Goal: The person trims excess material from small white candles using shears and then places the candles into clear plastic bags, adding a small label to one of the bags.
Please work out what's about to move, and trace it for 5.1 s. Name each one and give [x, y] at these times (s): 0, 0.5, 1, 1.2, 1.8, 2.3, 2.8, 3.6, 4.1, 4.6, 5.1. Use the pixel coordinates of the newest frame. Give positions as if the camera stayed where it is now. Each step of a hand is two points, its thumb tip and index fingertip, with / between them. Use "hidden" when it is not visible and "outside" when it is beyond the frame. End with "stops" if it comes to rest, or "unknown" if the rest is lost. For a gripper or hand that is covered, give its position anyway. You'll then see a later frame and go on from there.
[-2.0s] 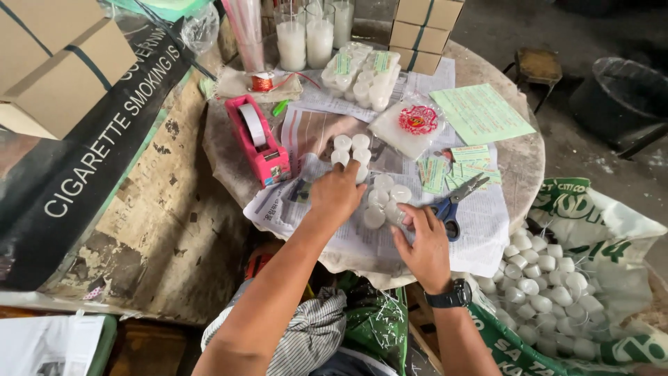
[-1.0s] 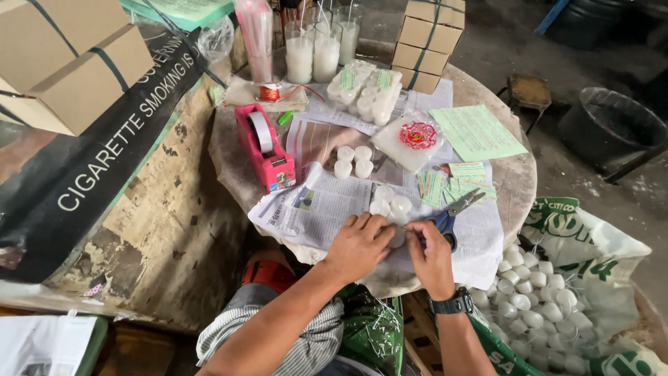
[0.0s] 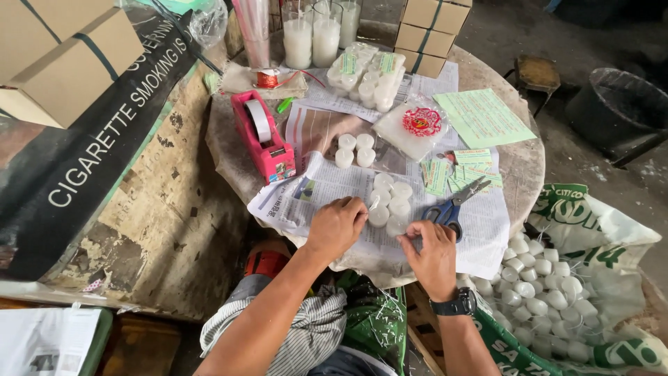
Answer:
small white candle: [343, 158] [343, 158] [343, 158] [343, 158] [343, 158] [343, 158] [348, 158] [385, 229] [396, 232] [399, 225] [389, 224]
left hand: [367, 218]/[359, 218] [399, 234]/[391, 235] [389, 223]/[387, 225] [384, 220]/[384, 221] [367, 225]/[357, 218] [372, 226]/[363, 223] [352, 168]/[345, 145] [387, 242]/[384, 223] [375, 233]/[370, 221] [371, 231]/[365, 226] [365, 166]/[358, 150]
right hand: [397, 238]/[412, 234] [404, 232]/[408, 223] [406, 235]/[403, 223] [406, 240]/[404, 223] [396, 232]/[408, 215] [402, 227]/[402, 216] outside outside/[503, 375] [425, 241]/[443, 213] [400, 235]/[402, 216] [391, 239]/[392, 221]

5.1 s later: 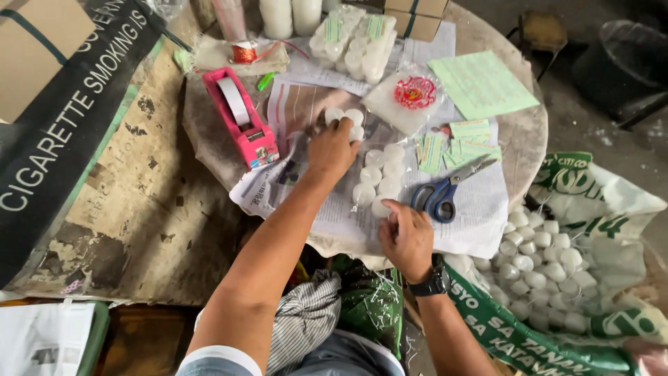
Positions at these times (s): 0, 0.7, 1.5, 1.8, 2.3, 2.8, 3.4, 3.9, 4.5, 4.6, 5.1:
small white candle: [364, 194] [359, 197] [355, 197] hidden hidden hidden [364, 179] stops
small white candle: [382, 207] hidden hidden hidden hidden hidden [380, 191] stops
small white candle: [355, 134] [367, 222] [355, 225] [354, 214] [360, 209] [359, 204] [357, 198] [357, 198] [357, 198] [360, 199] [364, 199]
small white candle: [334, 116] [334, 116] [334, 116] [334, 116] [334, 116] [334, 116] [335, 97] [352, 175] [375, 223] [374, 222] [378, 215]
left hand: [356, 145]/[347, 128] [363, 235]/[359, 215] [354, 231]/[353, 226] [355, 228]/[345, 209] [345, 207]/[342, 202] [344, 210]/[343, 210] [341, 122]/[344, 101] [348, 186]/[348, 160] [373, 233]/[371, 218] [375, 234]/[366, 216] [378, 234]/[359, 190]
right hand: [385, 221]/[385, 204] [381, 193]/[375, 193] [369, 200]/[371, 201] [364, 205]/[362, 203] [356, 225]/[368, 204] [359, 206]/[366, 206] [389, 222]/[404, 209] [380, 217]/[388, 210] [397, 219]/[392, 215] [397, 221]/[393, 220] [393, 230]/[394, 226]

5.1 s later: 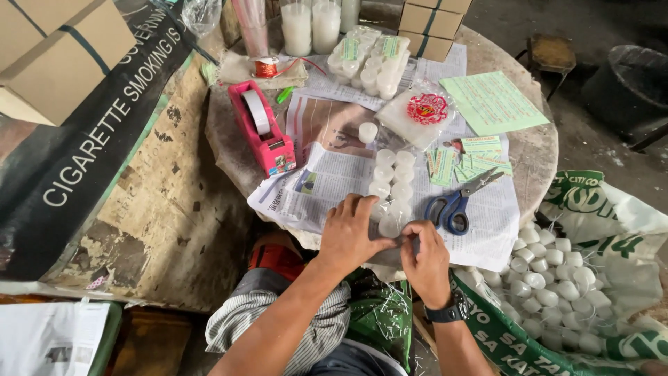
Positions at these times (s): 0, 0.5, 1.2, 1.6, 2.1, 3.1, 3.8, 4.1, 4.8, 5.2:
small white candle: [379, 189] [380, 188] [380, 188] [380, 188] [380, 188] [375, 186] [375, 180] [368, 183] [373, 175] [371, 174]
small white candle: [400, 209] [403, 201] [399, 199] [399, 199] [399, 199] [397, 199] [399, 195] [400, 193] stops
small white candle: [377, 209] [376, 207] [375, 207] [375, 207] [375, 207] [374, 204] [374, 197] [368, 199] [376, 192] [379, 191]
small white candle: [390, 226] [394, 218] [392, 219] [394, 220] [393, 219] [393, 217] [393, 213] [393, 210] [395, 205] [395, 205]
small white candle: [367, 133] [367, 133] [363, 133] [373, 202] [377, 239] [370, 223] [372, 215] [373, 214] [376, 211] [374, 207]
left hand: [390, 244]/[373, 199] [362, 219]/[358, 218] [364, 144]/[365, 124] [375, 215]/[372, 187] [374, 248]/[380, 227] [369, 240]/[357, 221] [368, 228]/[352, 228] [369, 220]/[359, 223] [371, 232]/[362, 230] [370, 224]/[361, 225]
right hand: [404, 240]/[406, 236] [398, 234]/[408, 237] [395, 229]/[406, 230] [395, 235]/[406, 215] [385, 214]/[381, 212] [392, 229]/[395, 215] [392, 231]/[391, 210] [388, 235]/[388, 212] [393, 222]/[402, 203] [396, 224]/[404, 225]

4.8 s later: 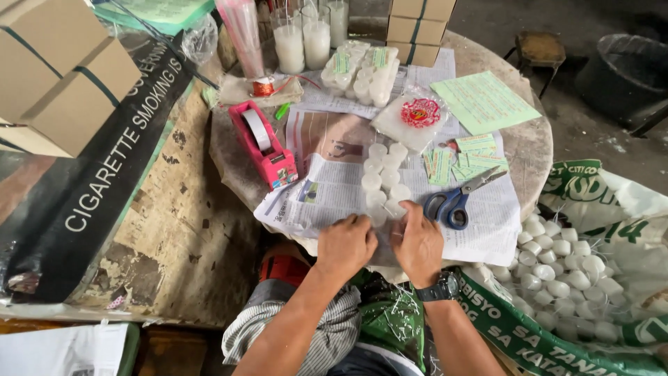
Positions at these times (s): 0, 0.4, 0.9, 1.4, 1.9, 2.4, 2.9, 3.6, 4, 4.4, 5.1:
small green paper label: hidden hidden hidden hidden hidden hidden [440, 166] [390, 227] [393, 268] [353, 270] [362, 266]
left hand: [374, 237]/[365, 236] [372, 229]/[364, 231] [373, 245]/[359, 235] [371, 153]/[363, 145] [359, 149]/[362, 137] [325, 213]/[353, 221] [334, 241]/[348, 253] [390, 243]/[385, 242] [385, 264]/[382, 269] [349, 267]/[352, 274] [354, 272]/[358, 283]
right hand: [395, 226]/[401, 206] [398, 228]/[406, 228] [395, 240]/[404, 231] [403, 161]/[406, 151] [408, 145]/[407, 139] [445, 171]/[461, 174] [445, 166]/[451, 158] [399, 247]/[398, 235] [407, 248]/[404, 252] [385, 251]/[392, 229] [397, 248]/[399, 242]

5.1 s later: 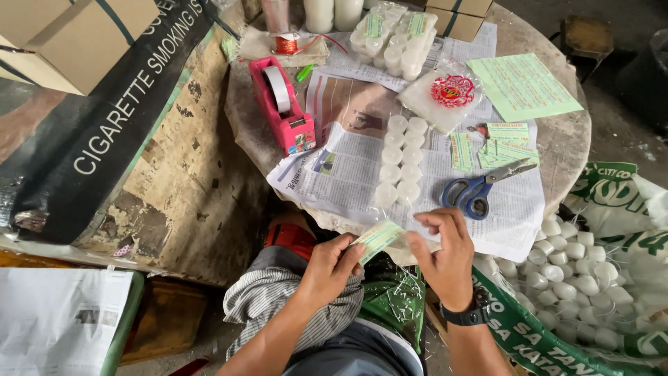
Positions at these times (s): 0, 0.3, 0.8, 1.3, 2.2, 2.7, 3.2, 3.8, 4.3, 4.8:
small green paper label: [377, 240] [372, 244] [400, 208] [403, 190] [400, 181] [399, 178] [399, 178] [401, 173] stops
left hand: [366, 245]/[368, 257] [360, 254]/[368, 259] [384, 221]/[397, 222] [394, 211]/[402, 218] [392, 207]/[393, 204] [394, 240]/[392, 204] [387, 235]/[391, 213] [378, 219]/[381, 193] [371, 209]/[374, 199] [388, 196]/[390, 193]
right hand: [415, 226]/[417, 220] [399, 226]/[408, 206] [412, 218]/[405, 212] [413, 217]/[404, 210] [408, 224]/[402, 214] [412, 221]/[406, 212] [422, 225]/[418, 213] [398, 208]/[403, 176] [438, 205]/[431, 179] [392, 207]/[397, 173]

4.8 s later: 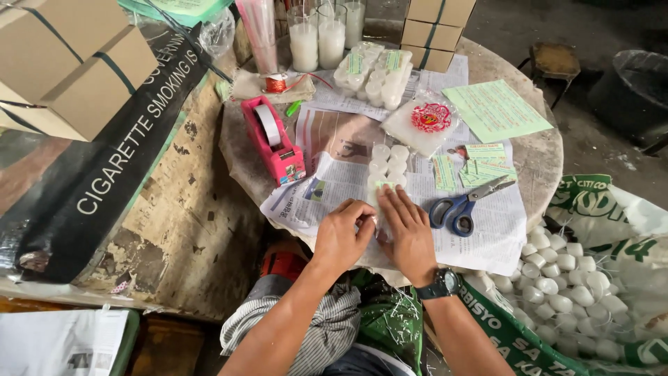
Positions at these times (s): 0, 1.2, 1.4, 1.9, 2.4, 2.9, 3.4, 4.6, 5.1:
clear plastic bag of candles: [387, 185] [362, 199] [363, 198] [364, 198] [364, 199] [360, 197] [361, 200] [364, 188] [365, 192]
left hand: [371, 219]/[374, 216] [341, 183]/[339, 159] [326, 202]/[313, 192] [320, 222]/[307, 211] [315, 218]/[307, 210] [314, 216]/[307, 206] [317, 210]/[320, 217] [319, 208]/[313, 209] [312, 207]/[317, 208]
right hand: [378, 230]/[379, 197] [495, 164]/[494, 153] [447, 196]/[449, 179] [413, 219]/[419, 218] [418, 197]/[415, 181] [420, 192]/[416, 171] [405, 222]/[413, 217] [414, 221]/[410, 211] [427, 216]/[416, 214]

